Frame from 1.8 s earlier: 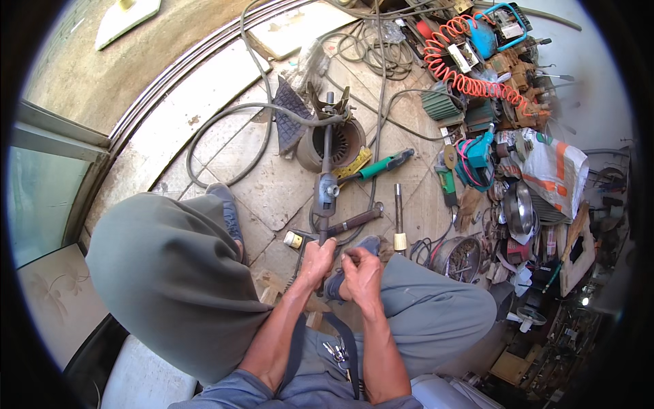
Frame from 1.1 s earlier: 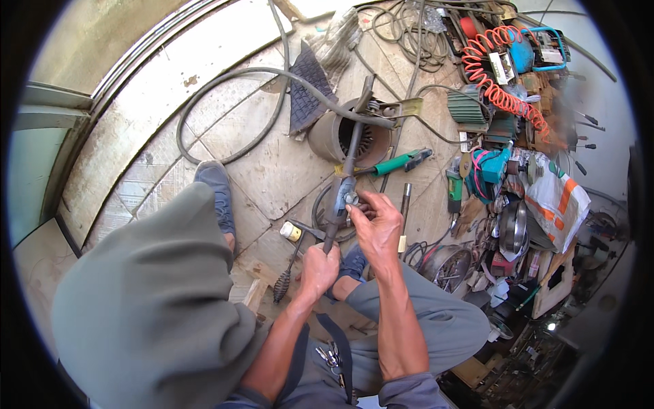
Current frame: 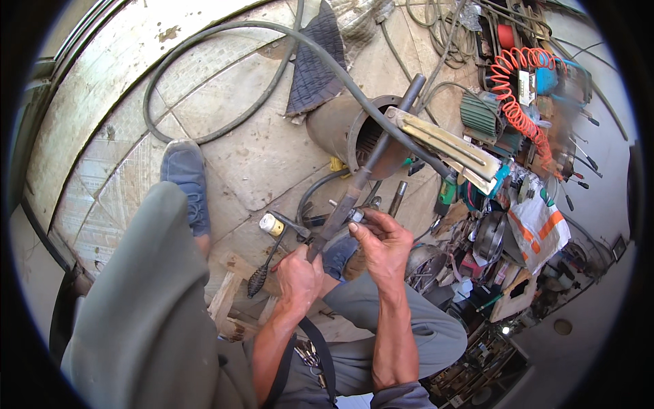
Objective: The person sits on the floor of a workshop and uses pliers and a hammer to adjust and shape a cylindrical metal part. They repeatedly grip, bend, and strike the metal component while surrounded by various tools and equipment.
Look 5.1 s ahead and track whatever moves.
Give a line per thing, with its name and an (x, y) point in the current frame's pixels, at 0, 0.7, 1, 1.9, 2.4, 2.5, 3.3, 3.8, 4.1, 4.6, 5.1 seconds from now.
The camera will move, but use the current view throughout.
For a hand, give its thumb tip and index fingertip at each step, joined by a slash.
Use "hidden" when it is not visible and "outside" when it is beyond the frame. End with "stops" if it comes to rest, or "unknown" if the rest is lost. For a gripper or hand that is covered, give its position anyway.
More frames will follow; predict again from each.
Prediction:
long steel tap wrench: (347, 201) (346, 203) (345, 207) (336, 200) (318, 193) (321, 187) (331, 173) (328, 172) (326, 167) (326, 175) (294, 172)
welding ground clamp with cable: (442, 146) (442, 146) (442, 146) (442, 146) (442, 146) (442, 146) (442, 146) (442, 146) (442, 146) (442, 146) (470, 159)
left hand: (314, 251)/(309, 256) (313, 250)/(305, 255) (312, 251)/(304, 252) (308, 247)/(301, 252) (309, 244)/(304, 250) (312, 243)/(305, 250) (319, 228)/(312, 234) (319, 229)/(311, 241) (317, 225)/(309, 234) (465, 143)/(422, 113) (492, 141)/(456, 132)
right hand: (351, 226)/(358, 213) (350, 223)/(356, 210) (351, 222)/(355, 211) (346, 224)/(349, 209) (352, 231)/(353, 223) (337, 234)/(339, 228) (291, 257)/(286, 248) (287, 248)/(285, 237) (285, 242)/(283, 233) (287, 253)/(286, 253) (268, 254)/(266, 259)

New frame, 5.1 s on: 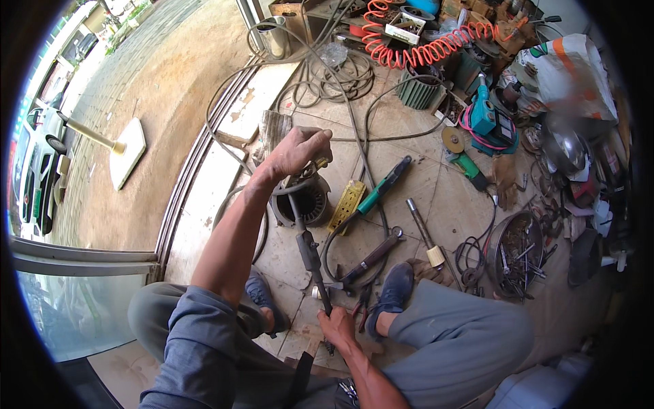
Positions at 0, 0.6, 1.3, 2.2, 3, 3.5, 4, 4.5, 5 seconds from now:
long steel tap wrench: (309, 251) (312, 247) (312, 248) (296, 248) (302, 240) (258, 233) (275, 226) (277, 226) (287, 222)
welding ground clamp with cable: (307, 166) (183, 182) (196, 234) stops
left hand: (329, 133)/(324, 153) (148, 168)/(153, 176) (262, 247)/(265, 253) (318, 292)/(318, 301) (324, 291)/(319, 306) (277, 282)/(275, 298) (281, 273)/(284, 287) (282, 274)/(282, 287) (297, 272)/(294, 284)
right hand: (319, 311)/(327, 318) (319, 309)/(328, 318) (312, 307)/(319, 321) (352, 312)/(353, 311) (370, 260)/(373, 255) (295, 228)/(297, 214) (293, 231)/(294, 216) (297, 230)/(297, 215) (314, 234)/(316, 228)

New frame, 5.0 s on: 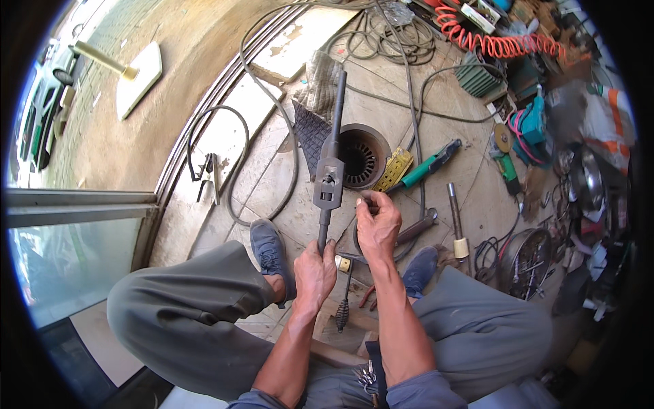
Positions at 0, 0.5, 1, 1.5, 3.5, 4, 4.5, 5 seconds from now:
long steel tap wrench: (329, 182) (342, 182) (354, 182) (378, 188) (334, 173) (329, 175) (337, 172) (344, 171)
claw hammer: (406, 234) (406, 234) (406, 234) (406, 234) (406, 234) (392, 242) (410, 253) (401, 189)
left hand: (331, 241)/(323, 254) (339, 241)/(336, 253) (357, 245)/(353, 255) (372, 257)/(365, 260) (353, 232)/(355, 246) (341, 231)/(339, 246) (348, 230)/(345, 243) (354, 228)/(354, 242)
right hand: (360, 202)/(363, 195) (385, 253)/(389, 251) (353, 231)/(360, 231) (359, 232)/(366, 229) (400, 275)/(403, 278) (394, 242)/(394, 232) (416, 253)/(417, 244) (392, 223)/(408, 223)

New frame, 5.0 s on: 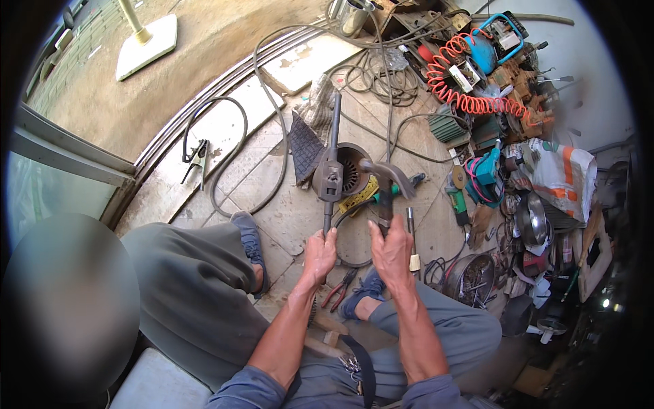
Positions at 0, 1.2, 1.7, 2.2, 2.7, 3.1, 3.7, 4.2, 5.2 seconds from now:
long steel tap wrench: (331, 180) (336, 180) (340, 178) (341, 181) (363, 195) (376, 188) (374, 192) (364, 185) (330, 186)
claw hammer: (385, 196) (359, 193) (375, 190) (366, 260) hidden hidden hidden (350, 262) (361, 240)
left hand: (332, 229)/(329, 243) (336, 229)/(333, 244) (339, 229)/(336, 243) (338, 230)/(335, 243) (351, 245)/(342, 253) (354, 243)/(346, 249) (353, 255)/(350, 292) (345, 247)/(348, 283) (323, 230)/(322, 244)
right hand: (373, 224)/(385, 225) (357, 217)/(370, 221) (363, 214)/(374, 218) (358, 272)/(363, 280) (346, 278)/(351, 286) (342, 278)/(347, 287) (339, 271)/(344, 278) (338, 266)/(343, 273) (352, 253)/(355, 263)

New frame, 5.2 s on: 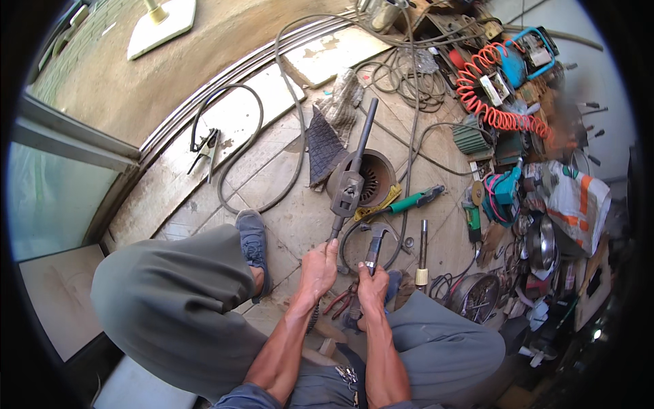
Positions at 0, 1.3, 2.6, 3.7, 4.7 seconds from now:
long steel tap wrench: (347, 193) (356, 195) (359, 195) (325, 187) (358, 201)
claw hammer: (373, 253) (393, 221) (417, 285) (387, 280) (362, 275)
left hand: (336, 240)/(332, 254) (343, 245)/(338, 261) (336, 253)/(338, 287) (314, 240)/(324, 271) (345, 254)/(335, 268)
right hand: (362, 264)/(363, 274) (375, 244)/(386, 248) (401, 297)/(393, 305) (375, 292)/(373, 300) (354, 285)/(354, 293)

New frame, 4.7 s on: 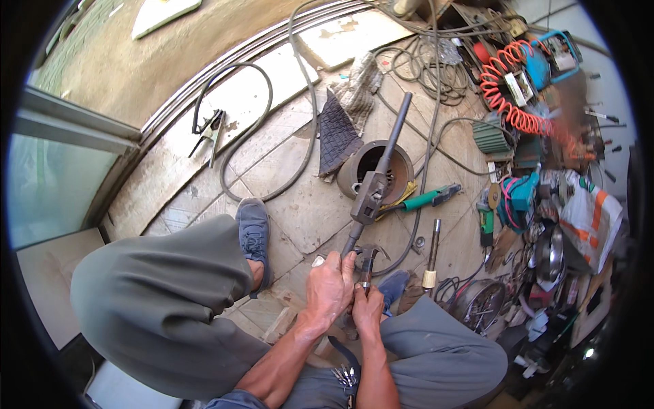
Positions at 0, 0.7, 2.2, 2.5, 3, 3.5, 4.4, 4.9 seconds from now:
long steel tap wrench: (370, 196) (369, 195) (382, 206) (371, 193) (364, 190) (367, 189) (366, 190) (379, 203)
claw hammer: (367, 274) hidden (366, 266) (424, 257) (389, 220) (433, 235) (390, 226) (387, 262)
left hand: (352, 255)/(340, 268) (354, 253)/(347, 268) (361, 260)/(355, 274) (355, 247)/(349, 266) (349, 241)/(345, 262) (350, 242)/(346, 263) (352, 243)/(347, 262) (358, 255)/(346, 267)
right hand: (358, 285)/(357, 292) (356, 283)/(358, 291) (359, 284)/(355, 291) (397, 270)/(402, 271) (381, 249)/(392, 249) (389, 247)/(400, 252) (385, 252)/(391, 258) (375, 271)/(372, 279)

